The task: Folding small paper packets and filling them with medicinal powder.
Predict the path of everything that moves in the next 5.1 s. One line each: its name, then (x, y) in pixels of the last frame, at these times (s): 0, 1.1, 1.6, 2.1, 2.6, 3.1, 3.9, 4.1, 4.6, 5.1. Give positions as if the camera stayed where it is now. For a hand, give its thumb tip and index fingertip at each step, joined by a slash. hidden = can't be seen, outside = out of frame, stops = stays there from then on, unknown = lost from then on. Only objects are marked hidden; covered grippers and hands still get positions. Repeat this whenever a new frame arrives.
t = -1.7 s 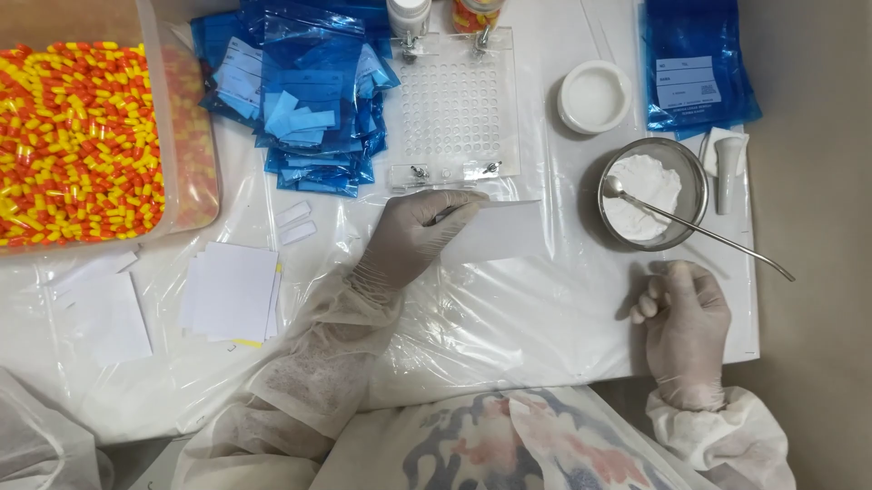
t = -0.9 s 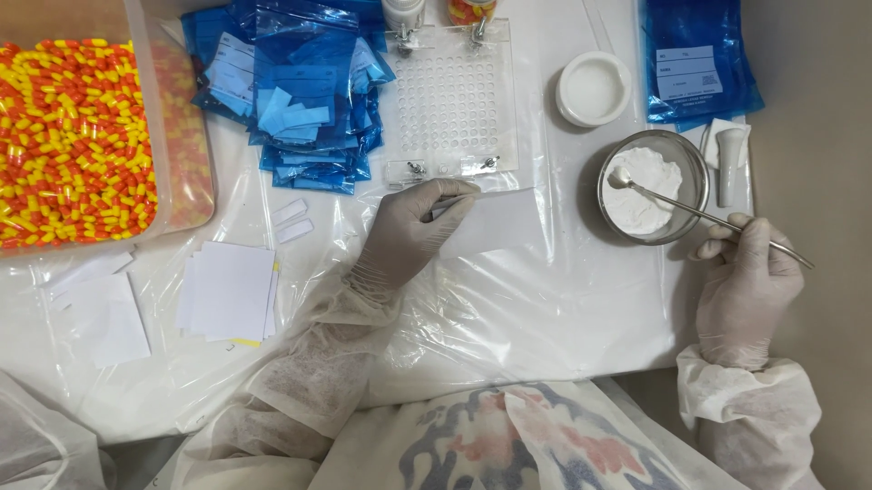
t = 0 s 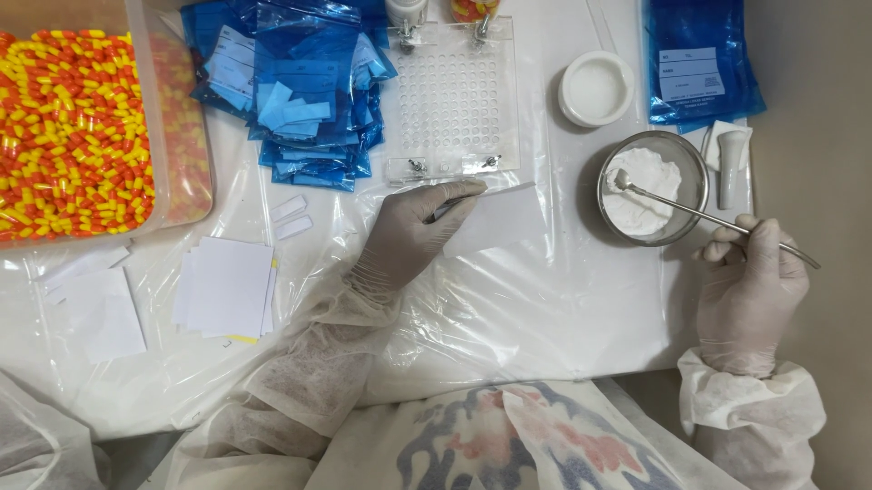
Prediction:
folded white paper packet: (492, 219) (487, 240) (487, 242) (485, 244) (481, 245) (482, 245) (489, 235) (488, 235) (491, 242) (483, 241)
long metal spoon: (717, 220) (594, 229) (593, 227) (591, 231) (591, 230) (607, 234) (738, 221) (703, 225) stops
left hand: (471, 207)/(482, 187) (470, 213)/(491, 204) (473, 211)/(494, 207) (472, 211)/(493, 205) (476, 214)/(491, 210) (476, 219)/(490, 206) (466, 205)/(490, 196) (465, 205)/(488, 201) (482, 220)/(496, 206) (474, 204)/(488, 197)
right hand: (767, 222)/(740, 225) (637, 217)/(610, 223) (638, 212)/(610, 222) (634, 215)/(608, 225) (636, 215)/(609, 223) (657, 220)/(630, 228) (793, 228)/(763, 225) (754, 228)/(715, 235) (548, 289)/(549, 231) (507, 233)/(505, 196)

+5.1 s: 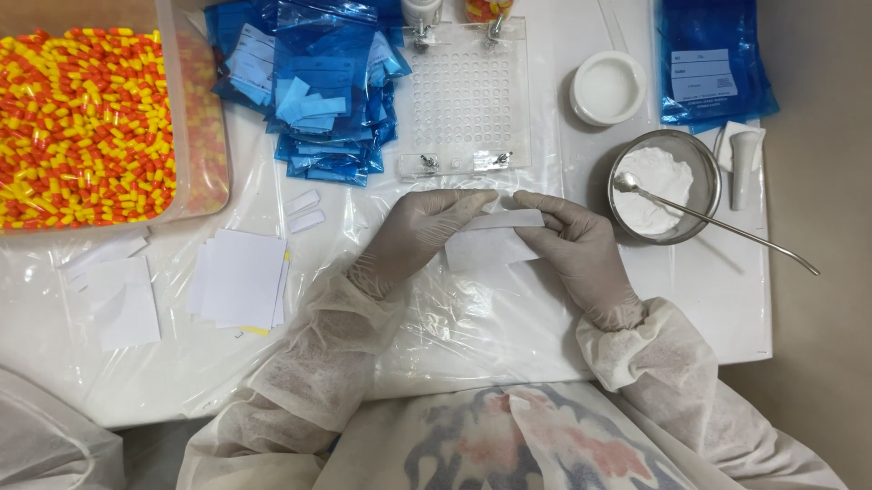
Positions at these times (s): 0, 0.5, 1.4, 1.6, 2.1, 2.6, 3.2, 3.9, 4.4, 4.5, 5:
folded white paper packet: (493, 237) (489, 241) (484, 237) (477, 229) (475, 220) (481, 223) (477, 219) (478, 212) stops
left hand: (485, 198)/(499, 193) (488, 215)/(487, 194) (482, 219)/(489, 204) (470, 208)/(478, 192) (464, 198)/(473, 176) (469, 212)/(482, 188) (472, 206)/(484, 185) (482, 218)/(488, 191) (479, 213)/(487, 190) (483, 214)/(490, 193) (478, 207)/(481, 188)
right hand: (518, 229)/(515, 193) (510, 230)/(505, 183) (494, 219)/(494, 195) (505, 206)/(504, 175) (526, 224)/(494, 195) (496, 245)/(482, 219) (489, 229)/(482, 219) (487, 215)/(489, 212) (497, 213)/(502, 184) (485, 210)/(489, 191) (494, 203)/(499, 189)

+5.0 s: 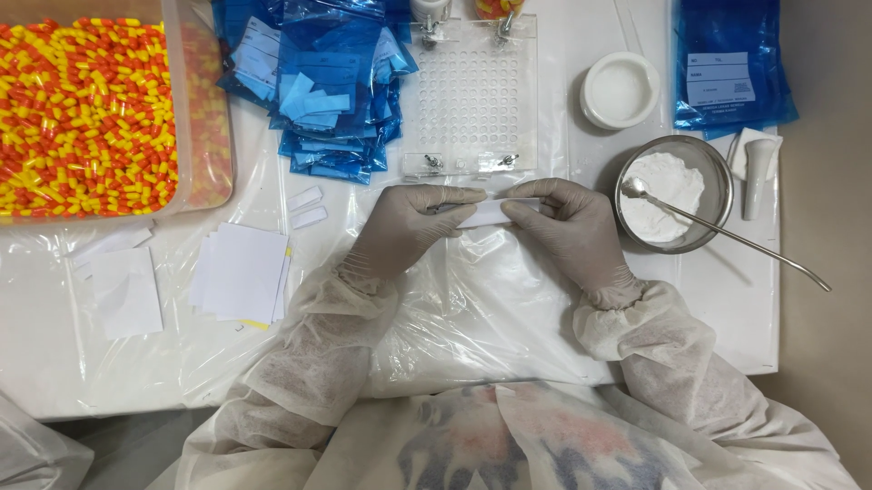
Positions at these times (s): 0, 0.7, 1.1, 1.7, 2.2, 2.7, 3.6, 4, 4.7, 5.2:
left hand: (481, 210)/(485, 191) (484, 207)/(488, 191) (485, 203)/(490, 189) (489, 206)/(495, 194) (490, 210)/(493, 200) (460, 207)/(465, 190) (472, 208)/(479, 191) (473, 210)/(480, 194) (471, 206)/(476, 195) (488, 218)/(490, 200)
right hand: (498, 206)/(503, 192) (502, 207)/(504, 192) (509, 201)/(509, 200) (506, 202)/(508, 209) (486, 214)/(488, 209) (500, 206)/(501, 203) (493, 201)/(491, 191) (489, 203)/(490, 192) (501, 214)/(494, 178) (490, 222)/(487, 211)

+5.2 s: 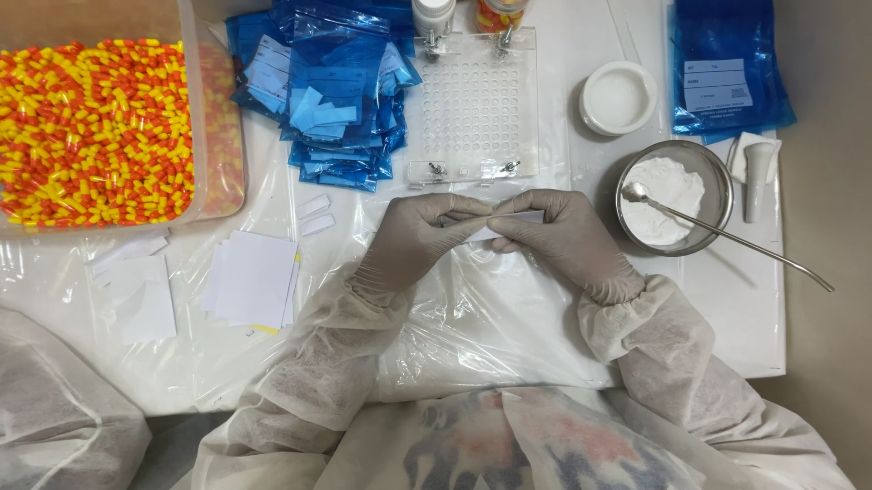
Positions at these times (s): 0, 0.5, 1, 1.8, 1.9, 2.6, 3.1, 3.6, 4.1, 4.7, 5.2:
left hand: (490, 222)/(493, 205) (487, 237)/(489, 216) (486, 237)/(490, 209) (483, 241)/(485, 215) (485, 240)/(489, 214) (486, 244)/(491, 212) (482, 241)/(486, 211) (481, 245)/(490, 218) (487, 246)/(496, 217) (490, 244)/(496, 214) (484, 240)/(492, 210)
right hand: (492, 226)/(490, 216) (487, 223)/(489, 215) (486, 226)/(488, 216) (505, 229)/(496, 213) (498, 232)/(493, 217) (487, 240)/(489, 219) (502, 239)/(497, 213) (491, 234)/(492, 221) (483, 241)/(487, 221) (504, 243)/(498, 213) (496, 235)/(497, 220)

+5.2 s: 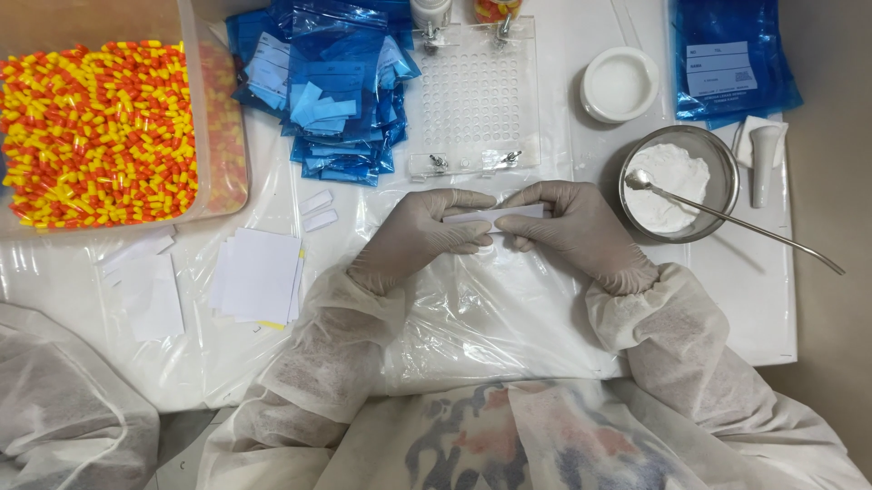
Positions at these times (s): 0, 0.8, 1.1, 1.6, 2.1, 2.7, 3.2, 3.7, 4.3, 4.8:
left hand: (486, 230)/(494, 200) (486, 226)/(490, 196) (477, 228)/(488, 206) (475, 209)/(477, 203) (473, 211)/(473, 204) (481, 215)/(481, 211) (465, 203)/(467, 201) (476, 200)/(475, 198) (485, 203)/(484, 200) (486, 210)/(483, 208)
right hand: (498, 225)/(499, 210) (496, 228)/(498, 206) (500, 225)/(499, 212) (510, 205)/(509, 203) (507, 209)/(506, 205) (489, 211)/(491, 212) (510, 197)/(509, 195) (500, 205)/(498, 202) (490, 215)/(486, 208) (489, 219)/(488, 214)

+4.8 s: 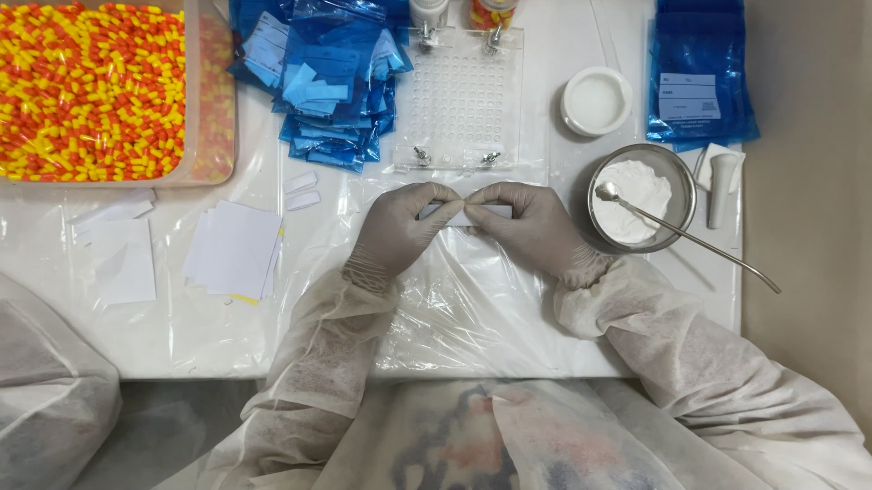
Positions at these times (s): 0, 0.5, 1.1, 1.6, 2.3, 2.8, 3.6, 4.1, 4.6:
folded white paper packet: (465, 215) (458, 199) (458, 189) (461, 191) (459, 197) (459, 196) (461, 195) (463, 189) (460, 187)
left hand: (461, 204)/(459, 203) (458, 187)/(459, 189) (453, 181)/(454, 181) (454, 185)/(457, 184) (445, 189)/(448, 194) (448, 187)/(451, 192) (441, 196)/(460, 185) (448, 189)/(459, 180) (457, 187)/(462, 177)
right hand: (463, 212)/(463, 208) (460, 194)/(458, 191) (464, 184)/(461, 184) (456, 185)/(456, 183) (467, 184)/(464, 187) (460, 198)/(463, 192) (468, 198)/(464, 189) (472, 190)/(461, 175) (458, 194)/(453, 179)

